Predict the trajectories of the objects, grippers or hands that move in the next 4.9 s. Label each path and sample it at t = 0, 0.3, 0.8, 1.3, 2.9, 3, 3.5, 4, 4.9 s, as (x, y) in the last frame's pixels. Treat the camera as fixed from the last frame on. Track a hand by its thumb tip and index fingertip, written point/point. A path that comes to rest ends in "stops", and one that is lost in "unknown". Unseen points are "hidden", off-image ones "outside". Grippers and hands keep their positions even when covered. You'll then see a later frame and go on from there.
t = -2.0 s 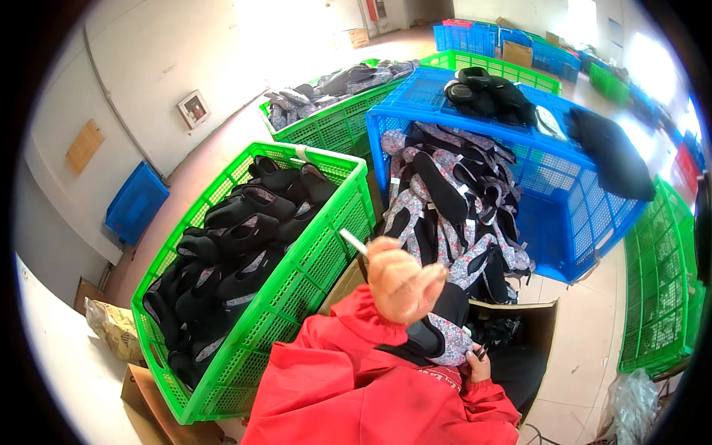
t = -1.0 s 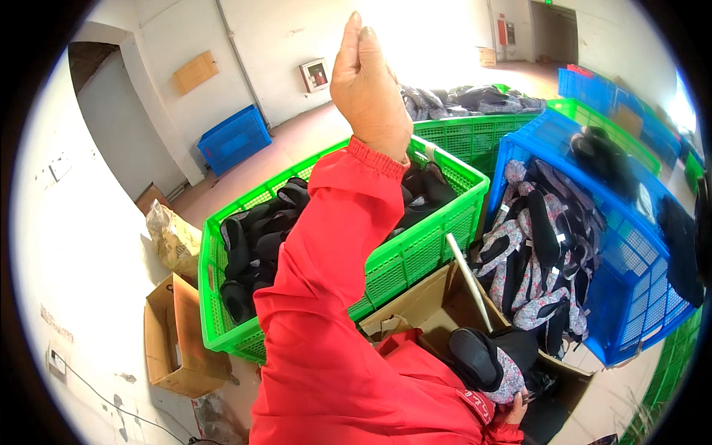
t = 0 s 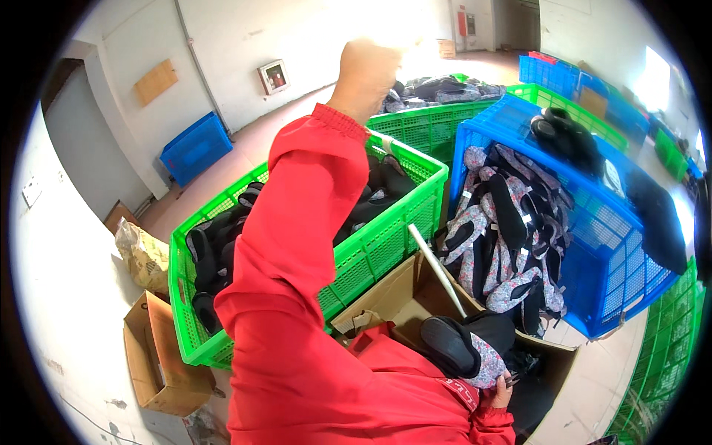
black slipper with floral lining: (462, 352) (462, 350) (460, 351) (454, 352) (465, 342) (465, 342) (466, 342) (452, 339) (460, 345)
small black thread snips: (510, 380) (509, 381) (507, 383) (493, 377) (490, 367) (490, 367) (490, 367) (486, 367) (494, 376)
left hand: (415, 45)/(404, 53) (434, 40)/(413, 65) (434, 34)/(433, 19) (467, 342)/(468, 338) (462, 363)/(462, 361) (462, 364)/(463, 361) (466, 364)/(466, 360) (399, 189)/(392, 173) (460, 360)/(466, 355)
right hand: (502, 378)/(501, 368) (502, 377)/(500, 369) (499, 379)/(500, 369) (482, 371)/(485, 361) (481, 361)/(481, 354) (481, 361)/(481, 354) (480, 361)/(482, 353) (478, 361)/(479, 353) (482, 374)/(490, 367)

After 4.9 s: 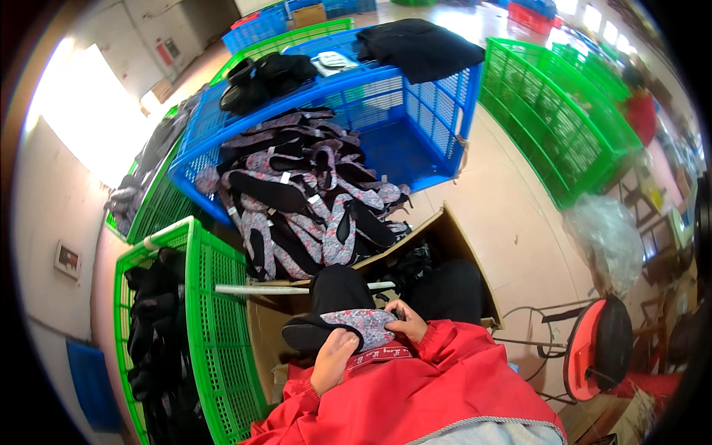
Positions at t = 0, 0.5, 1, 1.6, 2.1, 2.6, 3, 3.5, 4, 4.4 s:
black slipper with floral lining: (340, 330) (401, 288) (372, 323) (361, 328) (355, 314) (356, 307) (352, 309) (339, 308) (336, 307) (342, 305)
small black thread snips: (397, 314) hidden hidden hidden hidden (369, 273) (373, 282) (371, 296) stops
left hand: (352, 342)/(354, 331) (386, 284)/(391, 276) (353, 315)/(369, 313) (344, 312)/(339, 318) (340, 305)/(332, 300) (357, 319)/(347, 316) (349, 324)/(339, 327) (321, 313)/(315, 303) (343, 317)/(336, 303) (345, 322)/(341, 305)
right hand: (386, 325)/(386, 312) (417, 305)/(421, 280) (375, 340)/(375, 322) (362, 324)/(361, 317) (351, 291)/(352, 293) (354, 282)/(356, 285) (355, 284)/(358, 286) (355, 297)/(353, 298) (374, 296)/(367, 287) (371, 306)/(365, 290)

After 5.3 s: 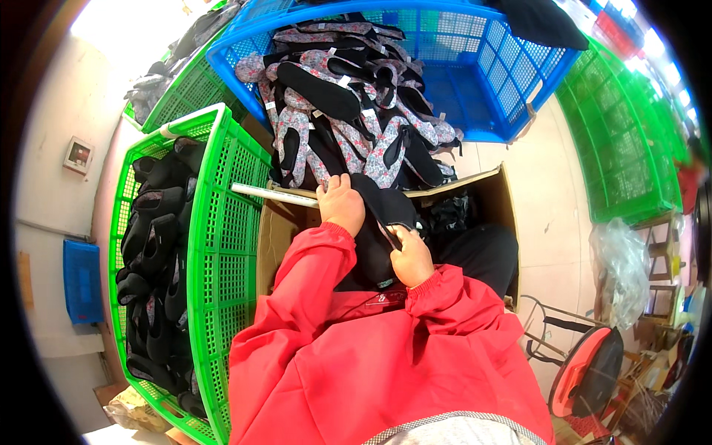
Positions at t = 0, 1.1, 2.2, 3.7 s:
black slipper with floral lining: (375, 228) (374, 262) (376, 269) (404, 244)
small black thread snips: (392, 236) (421, 265) (430, 249) (475, 244)
left hand: (353, 202)/(350, 202) (333, 227)/(341, 192) (316, 215)/(322, 224) (352, 233)/(360, 215)
right hand: (398, 250)/(389, 228) (412, 285)/(399, 267) (421, 254)/(423, 241) (474, 235)/(458, 231)

